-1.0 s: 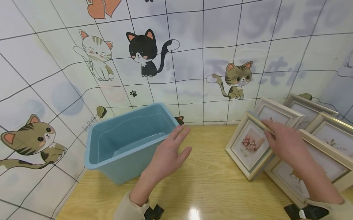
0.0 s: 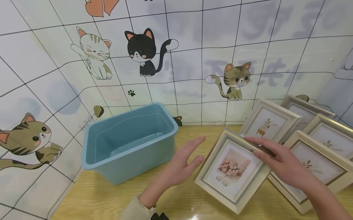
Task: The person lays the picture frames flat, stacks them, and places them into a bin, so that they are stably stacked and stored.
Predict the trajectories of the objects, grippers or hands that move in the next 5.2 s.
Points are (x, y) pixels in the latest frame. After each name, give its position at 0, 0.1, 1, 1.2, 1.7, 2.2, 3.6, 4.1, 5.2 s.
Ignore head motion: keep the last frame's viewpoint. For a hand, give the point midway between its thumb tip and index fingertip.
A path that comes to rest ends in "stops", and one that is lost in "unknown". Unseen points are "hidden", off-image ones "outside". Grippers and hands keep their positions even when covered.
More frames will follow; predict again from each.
cream picture frame with pink flower photo: (232, 170) (231, 174) (220, 182) (218, 182) (219, 178) (215, 173) (212, 176) stops
left hand: (207, 148) (208, 147) (212, 157) (211, 158) (200, 163) (195, 157) (197, 157) stops
right hand: (252, 145) (251, 146) (244, 156) (244, 158) (247, 158) (245, 167) (240, 181) stops

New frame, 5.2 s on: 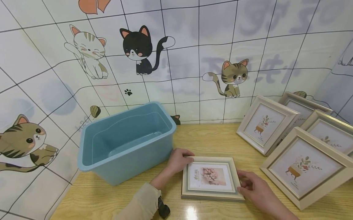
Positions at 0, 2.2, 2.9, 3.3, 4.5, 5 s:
beige picture frame with deer print: (304, 166) hidden (294, 159) (263, 154) (229, 163) (233, 157)
left hand: (196, 157) (194, 158) (197, 150) (209, 136) (225, 137) (218, 140)

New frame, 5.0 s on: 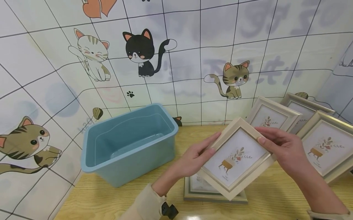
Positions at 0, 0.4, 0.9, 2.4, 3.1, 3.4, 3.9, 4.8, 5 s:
beige picture frame with deer print: (235, 158) (235, 152) (226, 158) (214, 175) stops
left hand: (220, 141) (210, 143) (202, 140) (195, 153) stops
right hand: (259, 134) (263, 134) (257, 144) (240, 172) (240, 174) (242, 174) (257, 149) (286, 100) (283, 104)

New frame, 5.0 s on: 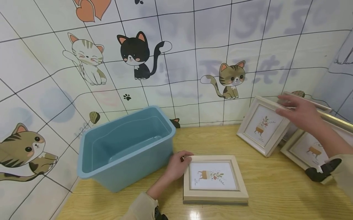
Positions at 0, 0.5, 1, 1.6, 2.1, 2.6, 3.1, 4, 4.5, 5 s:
white picture frame with deer print: (265, 125) (265, 126) (265, 126) (263, 125) (255, 140) (234, 162) (232, 169) (230, 172) (228, 162) (216, 166)
left hand: (194, 156) (194, 157) (193, 156) (192, 148) (201, 140) (217, 132) (220, 141) (214, 150) (205, 151) (197, 146)
right hand: (279, 103) (281, 105) (282, 106) (285, 107) (280, 117) (260, 136) (258, 142) (255, 144) (257, 143) (247, 164)

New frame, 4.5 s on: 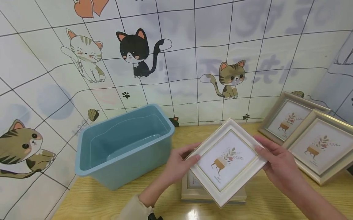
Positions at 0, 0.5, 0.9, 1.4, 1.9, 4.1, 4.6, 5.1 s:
white picture frame with deer print: (227, 161) (215, 165) (214, 170) stops
gold and grey picture frame with deer print: (319, 145) (319, 145) (319, 145) (319, 145) (319, 145) (319, 145) (316, 149) (313, 151)
left hand: (203, 150) (196, 145) (198, 148) (197, 149) (196, 151) (197, 151) (197, 151) (199, 145)
right hand: (256, 143) (245, 163) (243, 170) (241, 170) (238, 170) unknown

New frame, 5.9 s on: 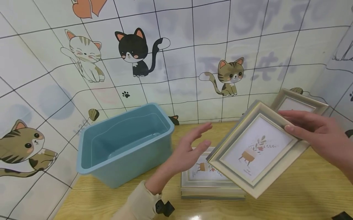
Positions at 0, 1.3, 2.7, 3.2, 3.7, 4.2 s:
gold and grey picture frame with deer print: (256, 149) (226, 166) (218, 154) (215, 161) (212, 163) (211, 164)
left hand: (214, 132) (217, 139) (193, 138) (194, 139) (193, 141) (193, 144)
right hand: (285, 120) (249, 135) (250, 141) (245, 157) (241, 161) (240, 161)

